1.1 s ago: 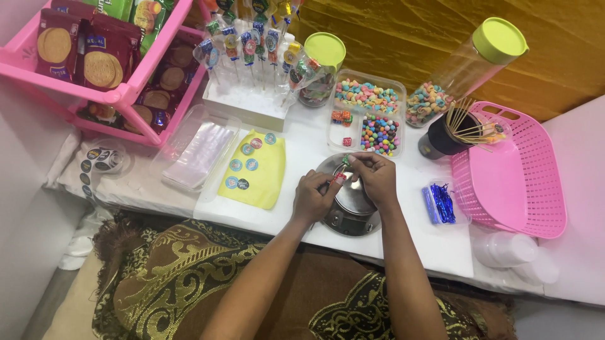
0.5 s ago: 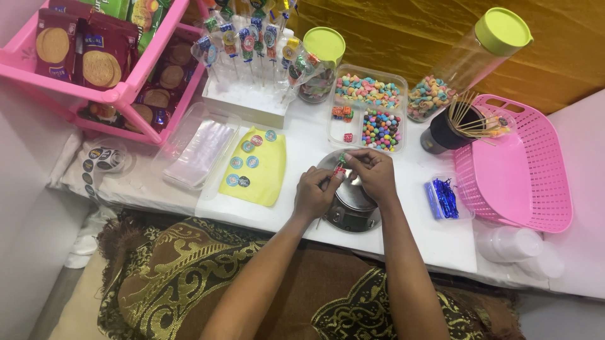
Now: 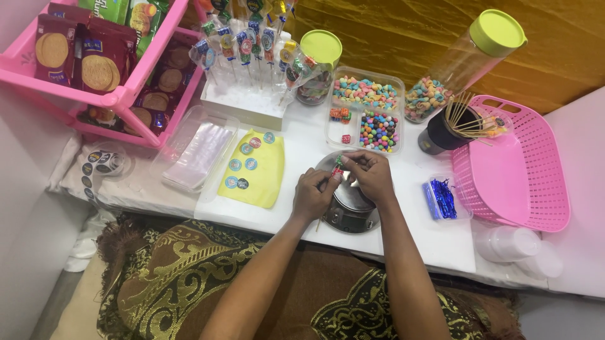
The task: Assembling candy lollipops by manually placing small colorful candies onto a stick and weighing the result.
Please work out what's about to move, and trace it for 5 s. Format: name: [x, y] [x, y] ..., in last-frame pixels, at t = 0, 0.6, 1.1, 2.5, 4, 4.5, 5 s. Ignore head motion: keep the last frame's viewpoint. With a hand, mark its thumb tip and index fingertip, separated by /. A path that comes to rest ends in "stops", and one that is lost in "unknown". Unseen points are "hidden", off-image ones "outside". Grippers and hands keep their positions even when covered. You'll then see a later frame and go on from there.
wooden skewer with dice candies: [336, 175] [335, 175] [334, 174] [347, 164] [346, 164] [359, 186] [361, 183]
left hand: [343, 173]/[337, 183] [342, 172]/[337, 183] [338, 171]/[335, 184] [342, 180]/[343, 184] [338, 177]/[339, 177] [342, 182]/[344, 169] [348, 185]/[347, 176]
right hand: [340, 160]/[342, 153] [340, 161]/[341, 155] [335, 189]/[338, 155] [342, 173]/[356, 144] [342, 174]/[354, 143] [361, 195]/[354, 163] [360, 189]/[361, 177]

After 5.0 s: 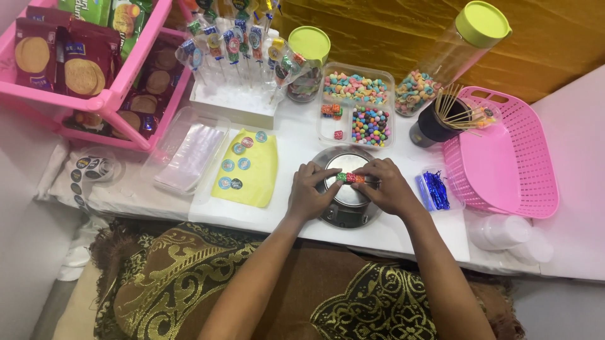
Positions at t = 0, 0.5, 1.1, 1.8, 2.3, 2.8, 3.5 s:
right hand: [354, 185]/[354, 172] [350, 182]/[352, 171] [356, 181]/[360, 172] [354, 182]/[357, 174] [352, 184]/[360, 163] [358, 193]/[362, 173] [401, 183]/[394, 207]

